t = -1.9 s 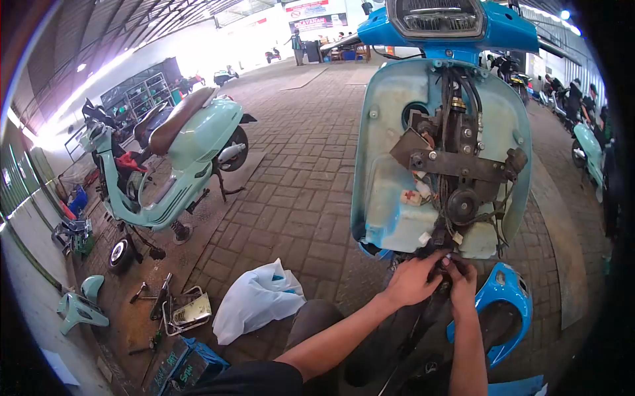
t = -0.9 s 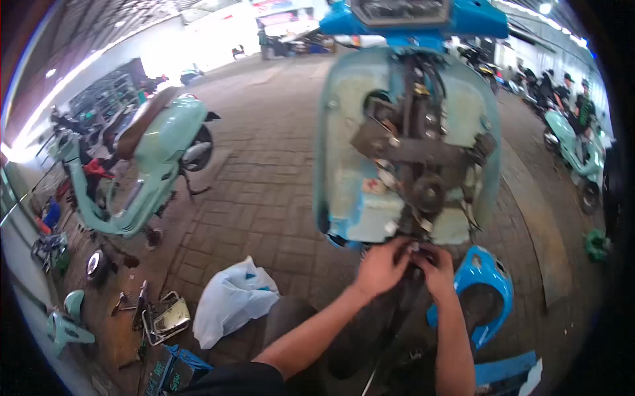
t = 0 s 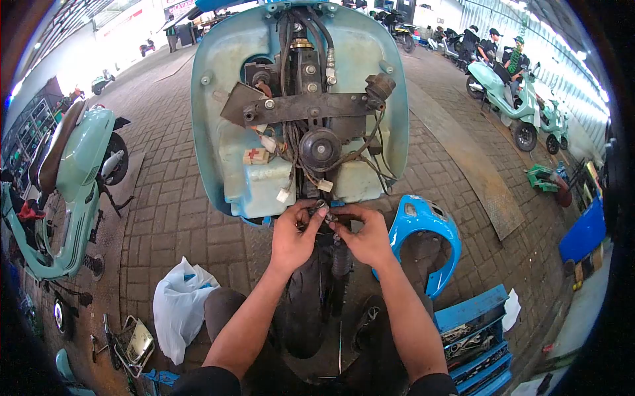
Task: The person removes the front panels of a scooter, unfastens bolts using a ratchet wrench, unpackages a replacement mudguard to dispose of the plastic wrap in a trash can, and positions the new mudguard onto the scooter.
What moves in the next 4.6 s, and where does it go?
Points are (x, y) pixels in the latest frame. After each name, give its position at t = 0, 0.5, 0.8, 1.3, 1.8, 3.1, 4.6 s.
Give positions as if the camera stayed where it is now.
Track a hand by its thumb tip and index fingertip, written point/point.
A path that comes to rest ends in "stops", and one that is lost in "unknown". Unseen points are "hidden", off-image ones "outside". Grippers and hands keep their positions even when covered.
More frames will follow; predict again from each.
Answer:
chrome socket: (324, 213) (312, 226) (296, 244) (285, 254) (279, 266) hidden (241, 368)
small metal bolt: (332, 218) (344, 221) (400, 224) (422, 354) hidden hidden hidden
black scooter front wheel: (306, 302) (306, 302) (306, 302) (306, 302) (306, 302) (306, 302) (345, 296)
left hand: (322, 212)/(316, 207) (302, 215)/(314, 221) (292, 228)/(305, 233) (298, 239)/(300, 252) (292, 254)/(297, 264) (192, 348)/(190, 345) (170, 342)/(187, 340)
right hand: (336, 226)/(335, 214) (348, 232)/(348, 217) (404, 236)/(405, 217) (421, 356)/(425, 353) (418, 374)/(416, 373) (395, 318)/(387, 327) (337, 336)/(336, 336)

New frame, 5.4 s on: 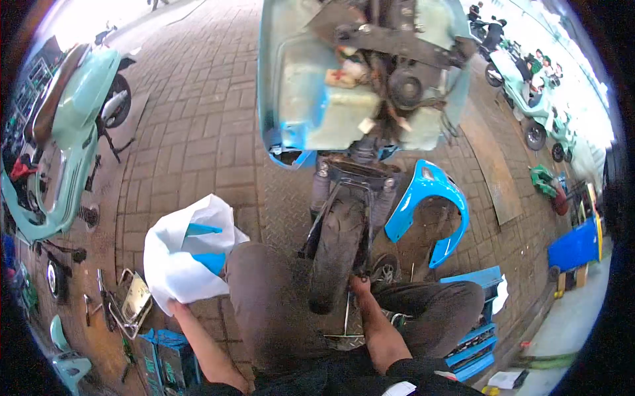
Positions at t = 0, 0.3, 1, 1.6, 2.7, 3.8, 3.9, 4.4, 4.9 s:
white plastic wrap: (189, 252) (137, 299) (262, 387) (348, 390) (332, 361) (487, 219) (507, 184) hidden hidden
new blue mudguard: (202, 252) (157, 255) hidden hidden hidden (495, 291) (502, 270) (576, 256) (599, 212)
left hand: (162, 285)/(167, 276) (148, 299)/(153, 286) (340, 387)/(355, 344) (277, 370)/(290, 324) outside/(131, 332) (376, 263)/(374, 262) (399, 251)/(397, 251) unknown
right hand: (349, 276)/(353, 271) (377, 247)/(375, 244) outside/(350, 361) (429, 342)/(415, 348) (500, 321)/(495, 310) (508, 264)/(487, 255) (507, 259)/(487, 254) (571, 257)/(559, 253) (603, 247)/(598, 237)

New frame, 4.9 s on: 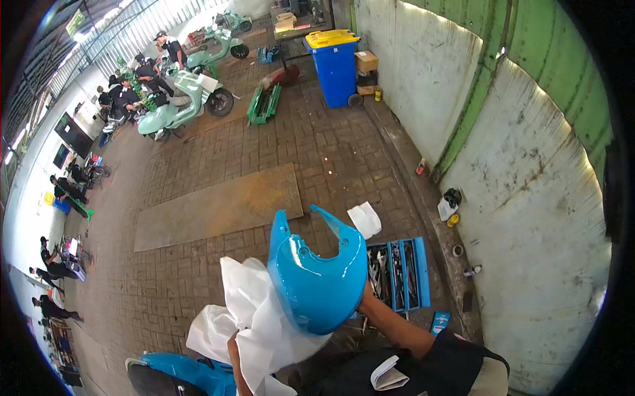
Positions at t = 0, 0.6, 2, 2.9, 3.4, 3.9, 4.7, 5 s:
white plastic wrap: (253, 322) (268, 192) (328, 47) (352, 10) (355, 19) (335, 45) hidden hidden
new blue mudguard: (317, 282) (303, 165) (370, 62) (380, 67) (388, 77) (370, 74) (355, 101) (319, 123)
yellow trash bin lid: (331, 39) (331, 39) (331, 39) (337, 2) outside outside hidden hidden
left hand: (244, 328)/(259, 327) (252, 179)/(257, 193) (326, 42)/(327, 45) (351, 5)/(348, 5) (352, 19)/(355, 16) (333, 50)/(331, 49) (375, 81)/(374, 81) (380, 92)/(380, 93)
right hand: (353, 270)/(341, 273) (339, 155)/(333, 158) (376, 61)/(374, 62) (386, 66)/(384, 68) (393, 77)/(392, 78) (370, 73)/(372, 76) (333, 103)/(341, 108) (299, 117)/(308, 126)

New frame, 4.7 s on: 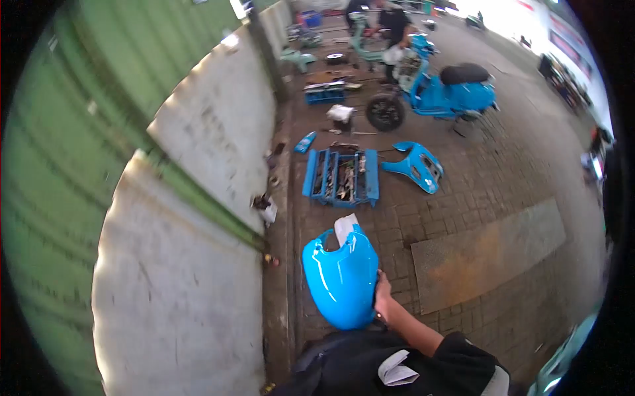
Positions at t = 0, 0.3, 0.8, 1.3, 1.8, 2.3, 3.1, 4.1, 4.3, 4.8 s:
new blue mudguard: (340, 279) (400, 252) (437, 208) (458, 157) (452, 154) (431, 132) (416, 96) (409, 99) (415, 113) (409, 109)
left hand: (278, 352)/(280, 358) (284, 321)/(283, 325) (303, 218)/(301, 223) (354, 138)/(352, 142) (354, 123)/(353, 128) (354, 35)/(354, 37) (366, 64)/(364, 67) (365, 65)/(362, 66) (364, 90)/(366, 93) (370, 107)/(374, 102)
right hand: (379, 269)/(365, 272) (429, 253)/(415, 251) (452, 221)/(446, 215) (469, 162)/(462, 166) (464, 147)/(466, 159) (433, 131)/(432, 138) (422, 92)/(416, 100) (407, 96)/(406, 105) (410, 113)/(406, 117) (397, 110)/(402, 114)

